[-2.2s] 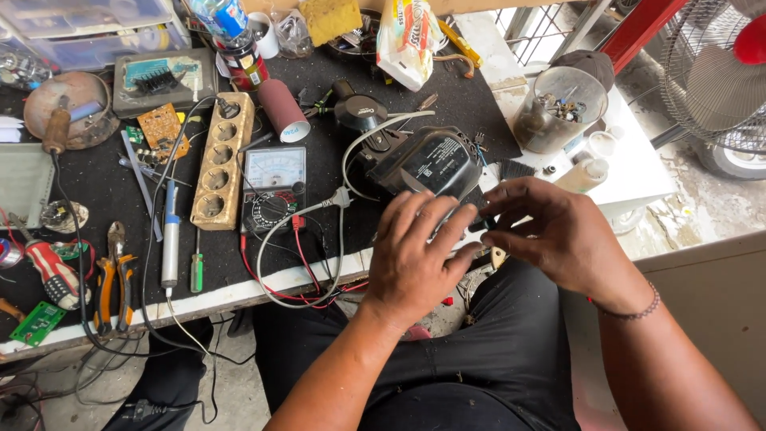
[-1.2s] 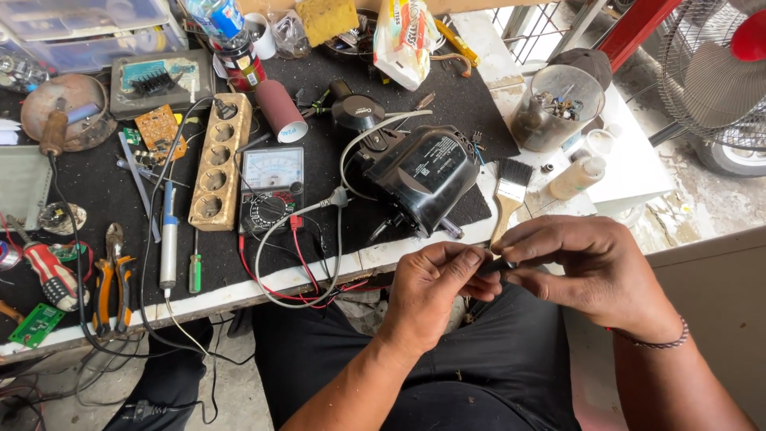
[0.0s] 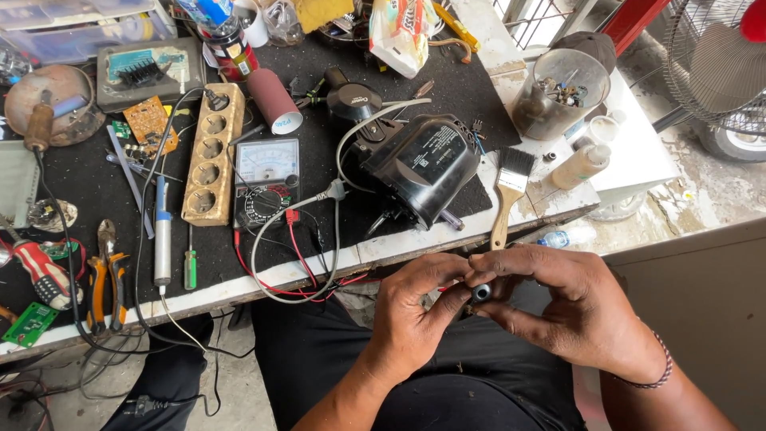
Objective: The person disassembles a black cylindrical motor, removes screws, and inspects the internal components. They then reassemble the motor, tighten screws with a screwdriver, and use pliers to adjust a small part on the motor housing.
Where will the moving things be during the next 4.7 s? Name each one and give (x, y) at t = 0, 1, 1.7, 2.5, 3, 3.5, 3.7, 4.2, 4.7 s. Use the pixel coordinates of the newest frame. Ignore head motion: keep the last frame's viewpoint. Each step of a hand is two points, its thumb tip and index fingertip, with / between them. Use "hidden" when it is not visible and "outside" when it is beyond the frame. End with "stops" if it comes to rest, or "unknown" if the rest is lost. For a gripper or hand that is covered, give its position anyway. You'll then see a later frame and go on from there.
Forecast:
black fan motor: (425, 166) (425, 166) (433, 165) (421, 174) (403, 184) (373, 175) (365, 177) (353, 187) (352, 186)
small black plastic knob: (480, 292) (479, 286) (500, 273) (495, 270) hidden hidden hidden hidden (405, 186)
left hand: (471, 285)/(477, 271) (476, 290)/(476, 272) (475, 196)/(428, 104) (448, 196)/(417, 113) (431, 197)/(394, 103) (402, 187)/(348, 85) (383, 189)/(327, 94) (373, 196)/(328, 114) (381, 196)/(334, 107)
right hand: (480, 316)/(476, 278) (485, 301)/(476, 279) (502, 295)/(503, 280) (495, 288)/(499, 280) (455, 216)/(456, 174) (418, 226)/(426, 147) (414, 223)/(414, 142) (420, 224)/(409, 173) (419, 194)/(405, 182)

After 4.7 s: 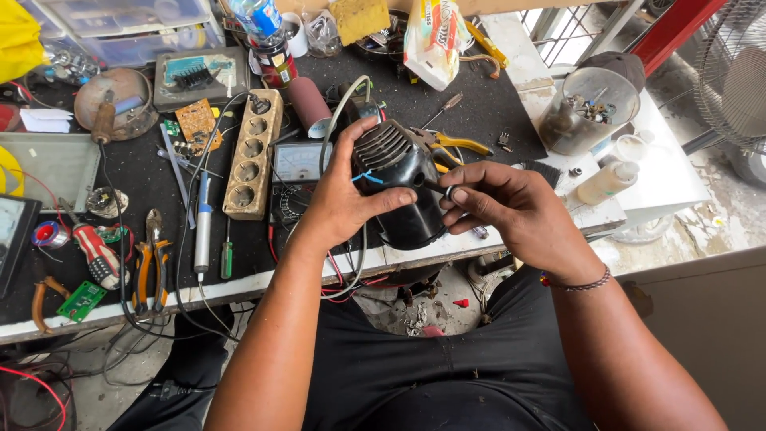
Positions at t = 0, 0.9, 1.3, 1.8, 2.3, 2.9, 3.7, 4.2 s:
black fan motor: (399, 184) (400, 180) (405, 179) (405, 179) (406, 179) (409, 185) (416, 187) (423, 191)
left hand: (417, 198)/(376, 114) (422, 195)/(381, 112) (422, 194)/(383, 112) (425, 192)/(384, 111) (426, 190)/(394, 115) (437, 199)/(445, 151) (434, 198)/(441, 176) (436, 195)/(443, 173)
right hand: (454, 197)/(441, 185) (441, 190)/(437, 178) (443, 186)/(436, 177) (439, 184)/(434, 174) (436, 180)/(436, 170) (434, 186)/(447, 174) (470, 228)/(476, 214) (459, 179)/(460, 164)

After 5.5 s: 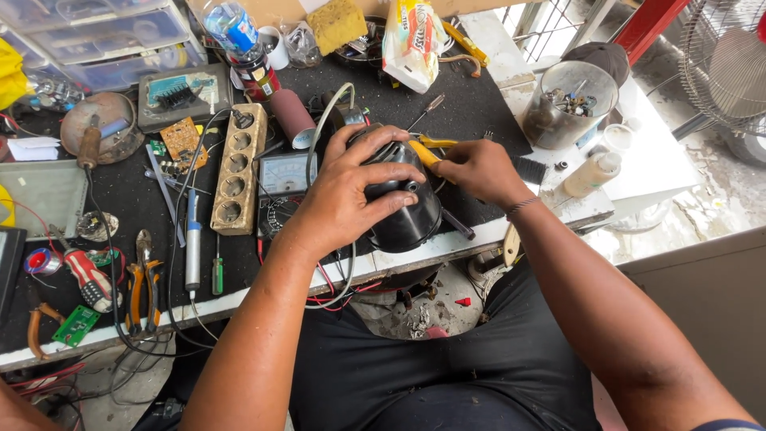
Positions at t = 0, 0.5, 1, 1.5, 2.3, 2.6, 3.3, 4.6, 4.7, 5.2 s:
black fan motor: (401, 194) (401, 189) (400, 194) (410, 195) (414, 194) stops
small black plastic knob: (410, 186) (415, 182) (413, 184) (418, 184) (420, 183) (421, 182) (424, 182) stops
yellow screwdriver with blue cap: (427, 157) (522, 157) (554, 231) (602, 252) (630, 258) (626, 258) (592, 253) (572, 259) (573, 254) (536, 247)
left hand: (415, 200)/(420, 178) (418, 197)/(421, 175) (413, 193)/(420, 181) (421, 196)/(426, 178) (421, 195)/(424, 178) (421, 192)/(424, 175) (424, 192)/(429, 174) stops
right hand: (434, 165)/(442, 162) (528, 186)/(504, 158) (541, 234)/(553, 201) (557, 244)/(601, 225) (548, 250)/(595, 235) (523, 248)/(573, 235) (493, 250)/(525, 232) (494, 243)/(526, 225) (496, 241)/(532, 215) (501, 254)/(530, 217)

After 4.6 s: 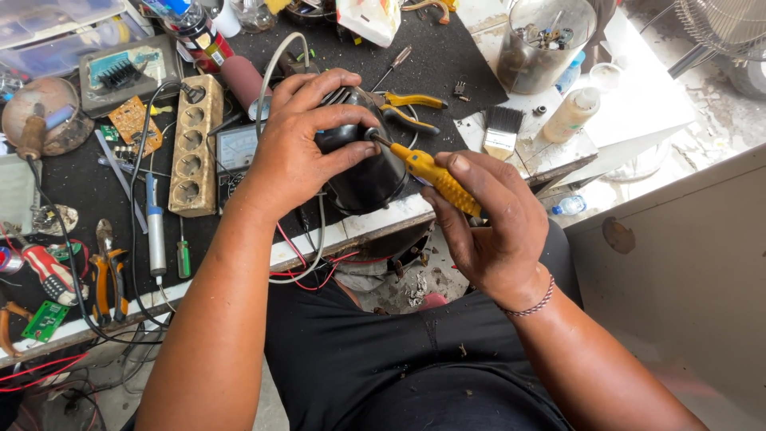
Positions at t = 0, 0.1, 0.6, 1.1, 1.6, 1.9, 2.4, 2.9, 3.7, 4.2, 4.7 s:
yellow screwdriver with blue cap: (433, 176) (442, 171) (443, 171) (444, 172) (438, 173) (434, 174) (448, 167) (441, 170) (426, 179) (426, 177) (437, 173)
right hand: (435, 192)/(459, 165) (438, 190)/(468, 155) (448, 205)/(475, 160) (446, 199)/(481, 166) (447, 201)/(464, 164) (444, 207)/(460, 166) (455, 191)/(492, 156) (447, 207)/(476, 149) (439, 219)/(458, 176) (439, 213)/(452, 175) (443, 206)/(478, 166)

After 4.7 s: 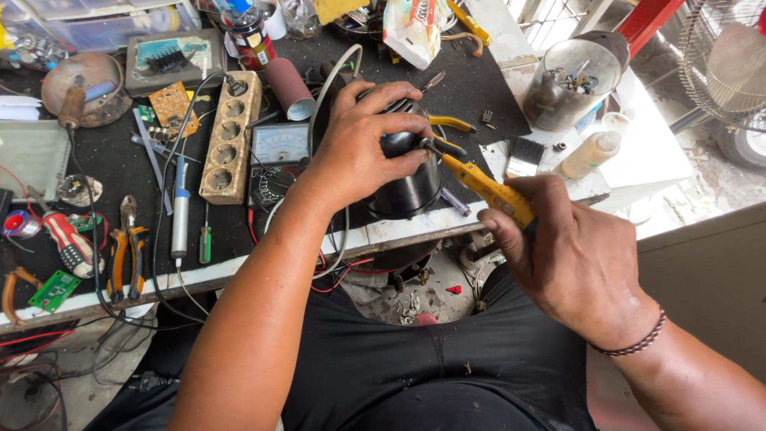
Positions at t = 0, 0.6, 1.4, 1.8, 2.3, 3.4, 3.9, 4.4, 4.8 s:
yellow screwdriver with blue cap: (486, 188) (479, 188) (472, 187) (476, 187) (463, 188) (446, 193) (451, 192) (454, 191) (486, 202)
right hand: (490, 219)/(525, 186) (485, 225)/(508, 191) (487, 231)/(513, 191) (495, 221)/(529, 196) (492, 229)/(530, 194) (477, 225)/(507, 193) (480, 226)/(504, 191) (476, 221)/(502, 185) (517, 235)/(530, 202)

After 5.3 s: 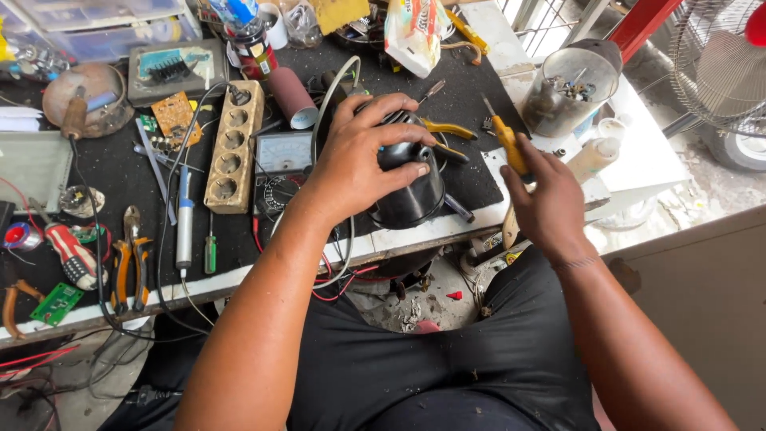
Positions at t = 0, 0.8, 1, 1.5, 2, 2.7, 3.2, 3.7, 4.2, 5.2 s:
left hand: (422, 166)/(431, 147) (427, 194)/(431, 105) (424, 196)/(431, 106) (421, 196)/(427, 104) (424, 201)/(427, 105) (420, 197)/(425, 105) (424, 195)/(430, 105) (427, 191)/(436, 106) (425, 191)/(433, 104) (426, 196)/(437, 110)
right hand: (504, 170)/(518, 132) (449, 169)/(463, 130) (418, 170)/(432, 140) (422, 173)/(433, 149) (434, 155)/(442, 141) (409, 161)/(426, 140) (424, 199)/(453, 137) (382, 230)/(459, 147) (405, 211)/(447, 151) (409, 211)/(444, 155)

